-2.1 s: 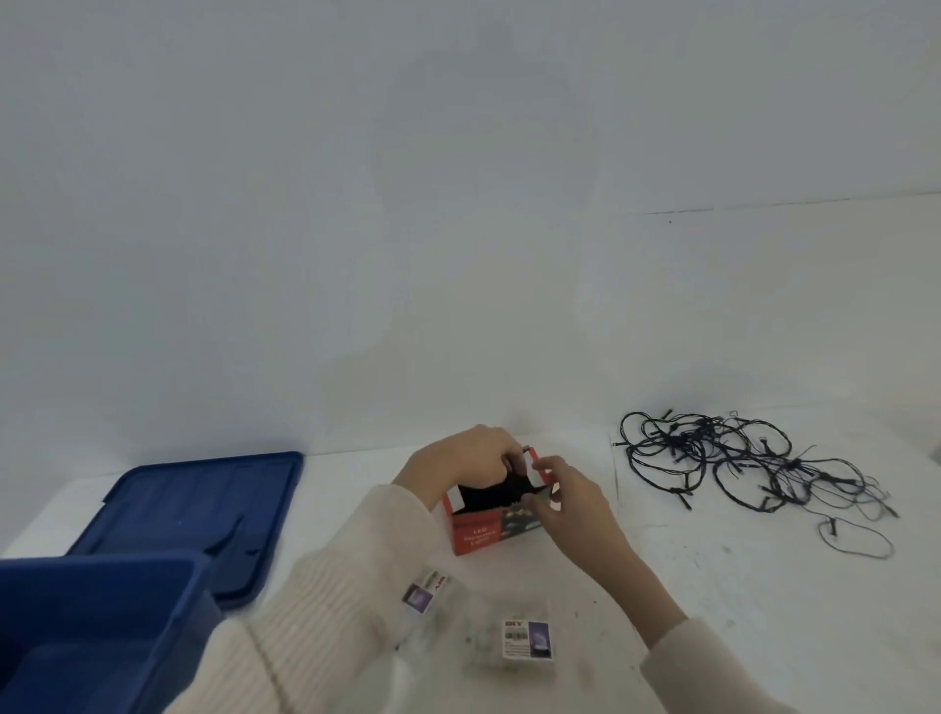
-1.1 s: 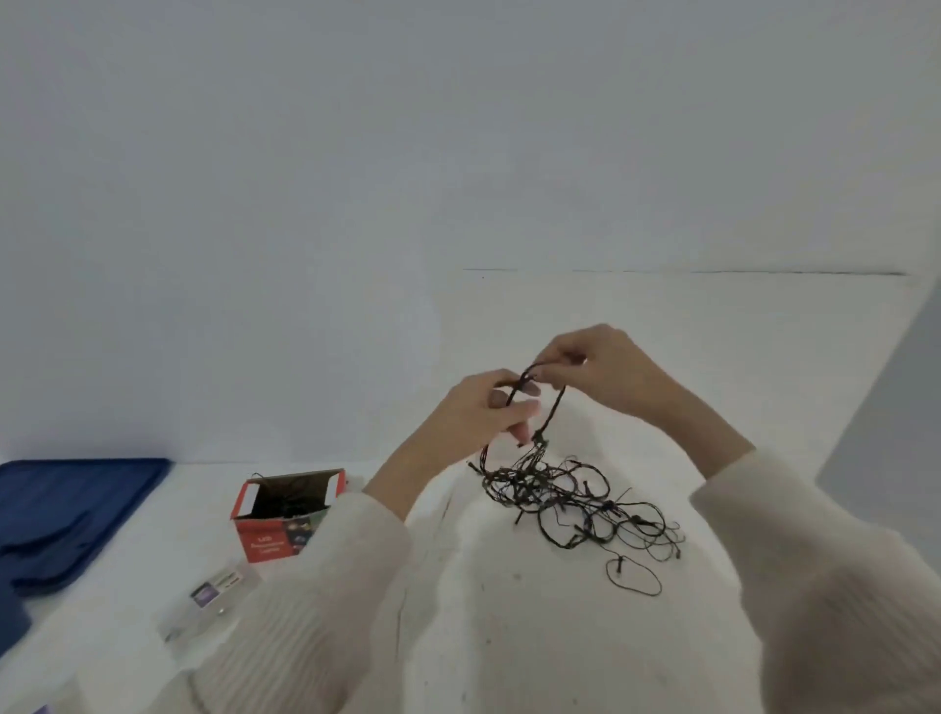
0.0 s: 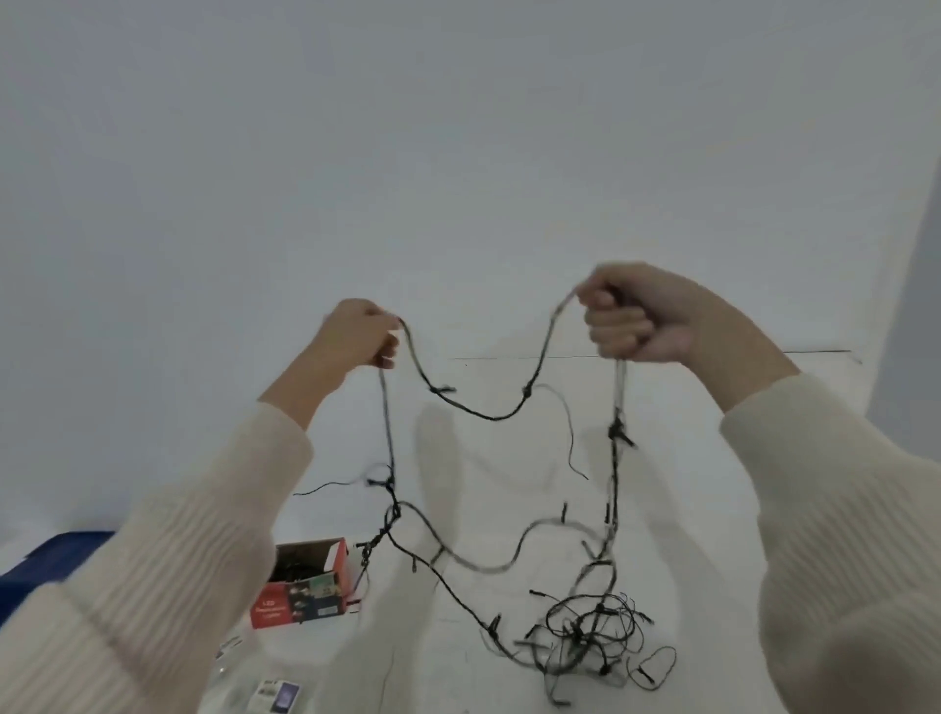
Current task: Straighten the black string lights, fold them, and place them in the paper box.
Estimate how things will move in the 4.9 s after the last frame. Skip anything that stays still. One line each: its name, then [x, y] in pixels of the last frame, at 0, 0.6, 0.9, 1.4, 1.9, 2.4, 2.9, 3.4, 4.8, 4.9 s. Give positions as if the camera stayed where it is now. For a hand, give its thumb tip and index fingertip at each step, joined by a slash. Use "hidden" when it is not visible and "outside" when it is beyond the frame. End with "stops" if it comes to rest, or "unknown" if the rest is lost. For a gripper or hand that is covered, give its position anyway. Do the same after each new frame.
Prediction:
black string lights: [522, 567] [523, 564] [519, 582] [540, 582] [548, 559] [515, 535] [537, 543] [513, 535] [495, 547] [488, 548]
left hand: [393, 320]/[398, 330] [447, 375]/[454, 400] [528, 293]/[520, 322] [427, 351]/[439, 372] [460, 385]/[438, 401] [507, 278]/[489, 297] [499, 301]/[492, 328] [447, 316]/[454, 341] [432, 321]/[441, 340] [441, 358]/[440, 365]
right hand: [574, 292]/[608, 298] [647, 254]/[627, 259] [520, 261]/[506, 316] [612, 290]/[614, 316] [628, 230]/[639, 252] [516, 282]/[535, 310] [507, 311]/[500, 318] [557, 302]/[565, 288] [546, 308]/[548, 333] [579, 295]/[576, 314]

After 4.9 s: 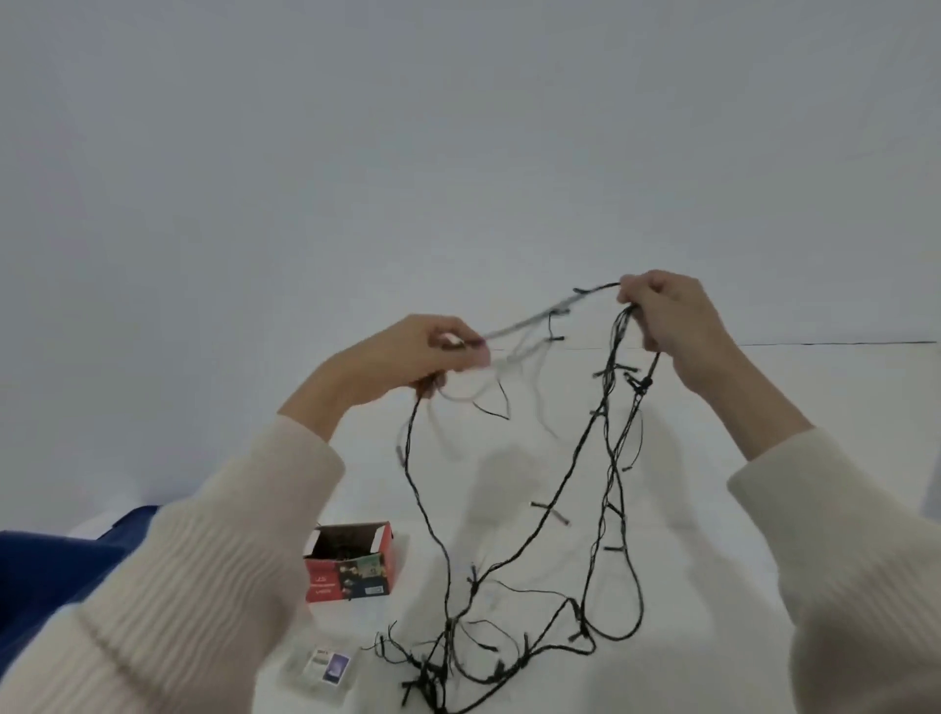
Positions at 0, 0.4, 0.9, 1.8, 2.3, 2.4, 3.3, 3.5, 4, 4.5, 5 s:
black string lights: [529, 537] [563, 547] [549, 551] [582, 642] [570, 646] [572, 645] [577, 638] [575, 645] [580, 639] [576, 553] [557, 467]
left hand: [483, 347]/[482, 354] [435, 369]/[435, 391] [550, 325]/[532, 349] [495, 507]/[506, 505] [411, 630]/[452, 606] [418, 649]/[442, 631] [479, 454]/[519, 533] [482, 422]/[543, 458] [505, 362]/[520, 369] [363, 276]/[374, 274] [444, 440]/[417, 441]
right hand: [624, 282]/[621, 302] [702, 315]/[681, 322] [534, 327]/[531, 361] [549, 560]/[550, 501] [518, 503]/[505, 516] [514, 503]/[501, 516] [527, 413]/[534, 440] [507, 427]/[514, 456] [485, 435]/[524, 370] [574, 567]/[563, 555] [560, 299]/[553, 298]

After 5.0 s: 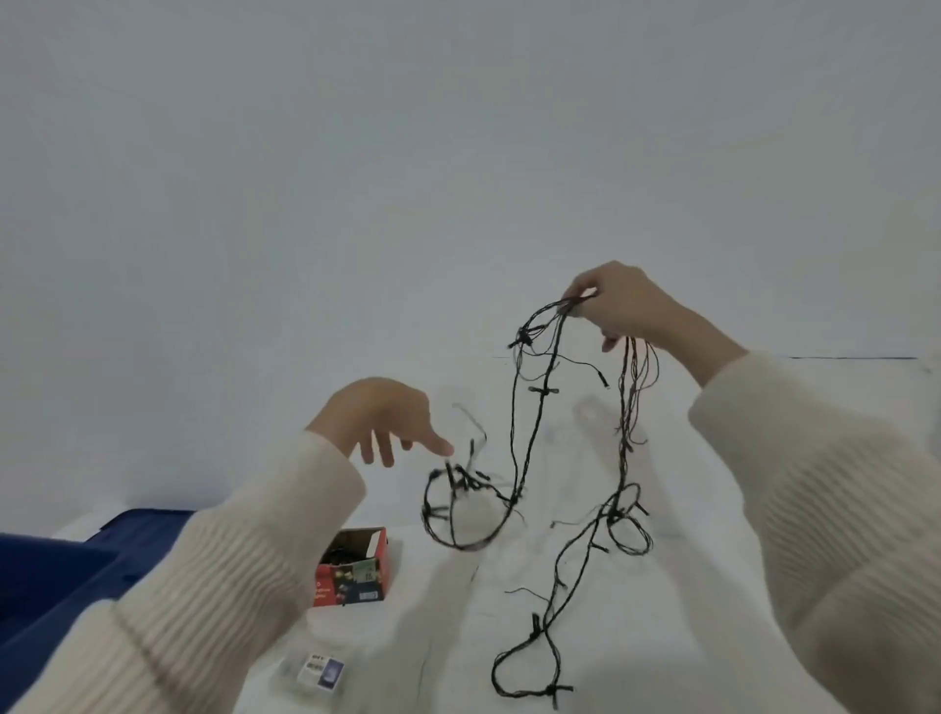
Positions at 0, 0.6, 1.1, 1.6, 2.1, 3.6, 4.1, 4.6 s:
black string lights: [559, 471] [545, 439] [535, 419] [535, 403] [587, 422] [513, 431] [511, 433] [495, 420]
left hand: [448, 443]/[421, 443] [487, 214]/[498, 235] [461, 312]/[479, 325] [416, 267]/[419, 279] [629, 295]/[586, 289] [528, 285]/[533, 260] [508, 284]/[515, 265] [503, 278]/[500, 244]
right hand: [565, 307]/[558, 307] [635, 333]/[609, 324] [588, 231]/[582, 229] [619, 244]/[622, 257] [542, 181]/[540, 179] [573, 360]/[583, 380] [521, 505]/[538, 498] [459, 414]/[460, 405]

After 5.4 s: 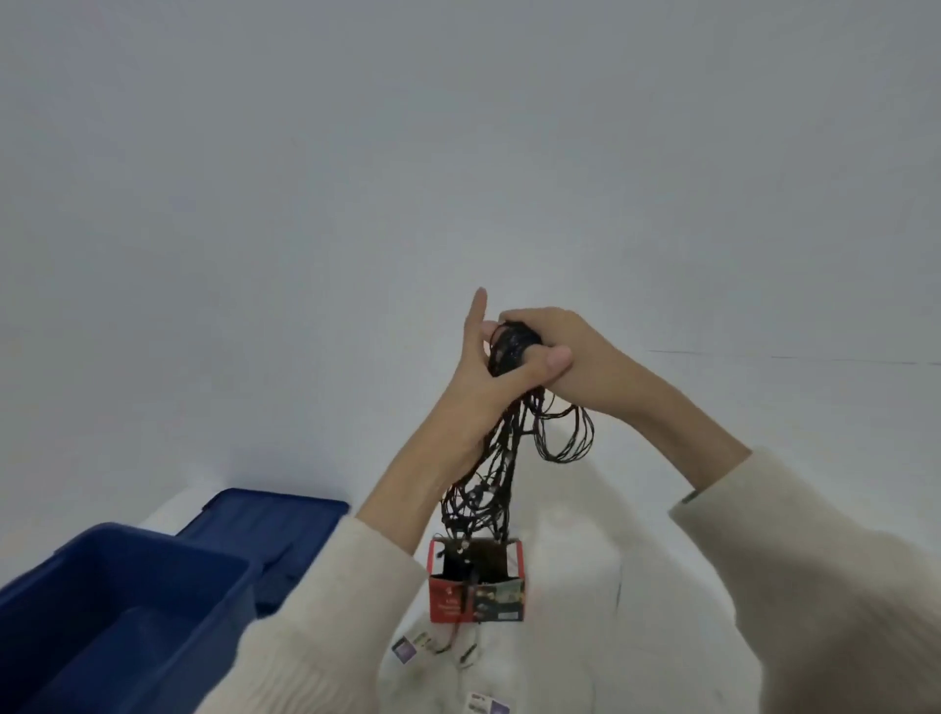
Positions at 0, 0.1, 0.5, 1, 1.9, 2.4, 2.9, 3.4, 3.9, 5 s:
black string lights: [507, 434] [498, 449] [445, 447] [462, 402] [443, 435] [469, 474] [488, 547] [470, 553] stops
left hand: [565, 356]/[494, 284] [538, 366]/[526, 327] [504, 444]/[498, 455] [478, 369]/[476, 372] [459, 411]/[463, 419] [482, 497]/[474, 473] [481, 562]/[483, 556] [464, 546]/[456, 561] [481, 593]/[455, 592] [483, 586]/[464, 595]
right hand: [529, 354]/[512, 363] [501, 356]/[487, 368] [486, 388]/[508, 396] [472, 387]/[456, 390] [460, 440]/[460, 457] [480, 487]/[471, 497] [496, 552]/[484, 535] [487, 552]/[487, 550] [490, 548]/[472, 546] [505, 532]/[480, 521]

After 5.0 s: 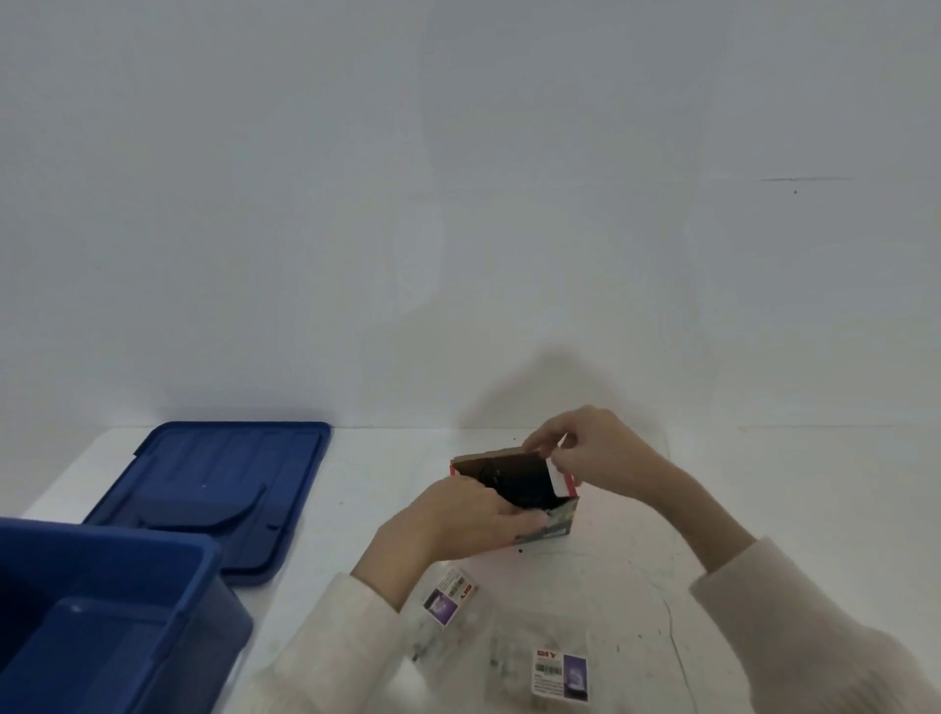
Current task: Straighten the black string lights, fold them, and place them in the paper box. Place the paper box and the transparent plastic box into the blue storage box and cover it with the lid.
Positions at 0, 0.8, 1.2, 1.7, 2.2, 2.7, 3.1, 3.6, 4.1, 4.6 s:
black string lights: [512, 480] [493, 490] [511, 488] [511, 488] hidden hidden hidden hidden hidden hidden
red printed paper box: [518, 499] [513, 502] [512, 499] [512, 488] [516, 505] [520, 507] [515, 504] [515, 502] [510, 519] [510, 519]
blue storage box: [115, 621] [115, 621] [115, 621] [115, 621] [115, 621] [115, 621] [115, 621] [115, 621] outside [35, 584]
left hand: [534, 523]/[505, 529] [473, 450]/[474, 468] [436, 449]/[440, 430] [435, 435]/[444, 420] [494, 506]/[494, 466] [484, 489]/[489, 467] [490, 510]/[493, 482] [486, 504]/[490, 467] [22, 561]/outside outside
right hand: [556, 455]/[518, 444] [514, 505]/[503, 508] [543, 437]/[513, 438] [554, 433]/[556, 389] [561, 500]/[539, 468] [536, 493]/[545, 471] [562, 487]/[545, 475] [575, 500]/[549, 479] [91, 665]/[256, 534] [249, 542]/[252, 452]

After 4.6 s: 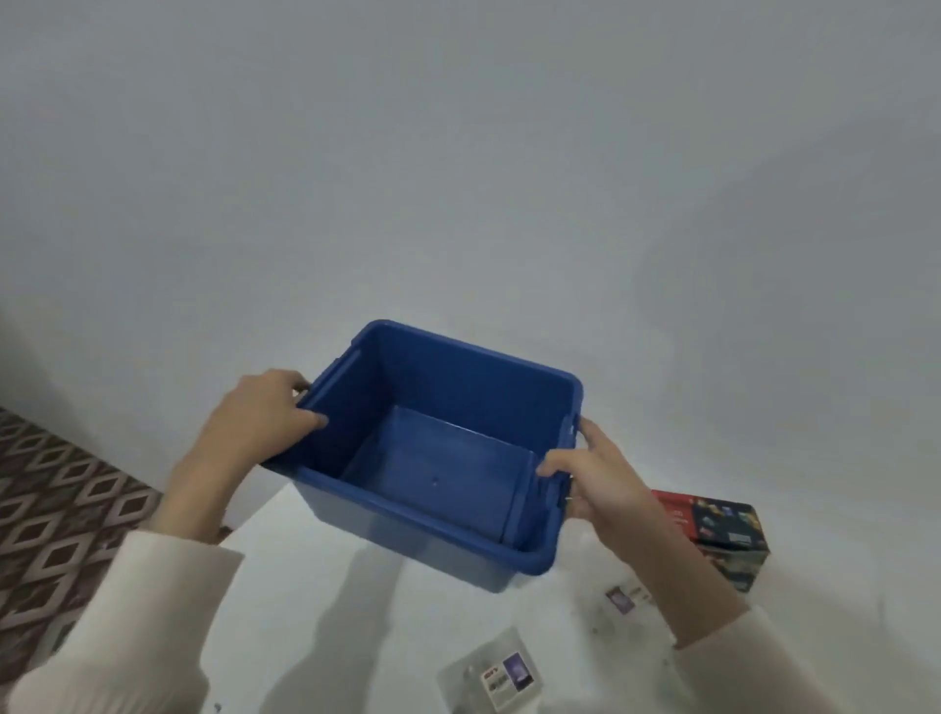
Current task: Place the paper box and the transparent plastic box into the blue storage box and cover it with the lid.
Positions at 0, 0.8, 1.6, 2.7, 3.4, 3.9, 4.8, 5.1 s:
red printed paper box: [713, 537] [713, 537] outside outside stops
blue storage box: [434, 453] outside outside outside stops
transparent plastic box with label: [619, 608] [619, 608] [619, 608] [619, 608] [657, 573] outside [930, 672] outside
transparent plastic box with label: [732, 691] [732, 691] [732, 691] [732, 691] [771, 634] outside outside outside
left hand: [322, 414]/[312, 390] outside/[881, 599] outside [886, 555]/[876, 502] [654, 601]/[638, 585] outside [919, 648]/[905, 601] [923, 647]/[911, 627]
right hand: [542, 473]/[545, 420] outside outside outside [789, 658]/[765, 575] outside outside outside

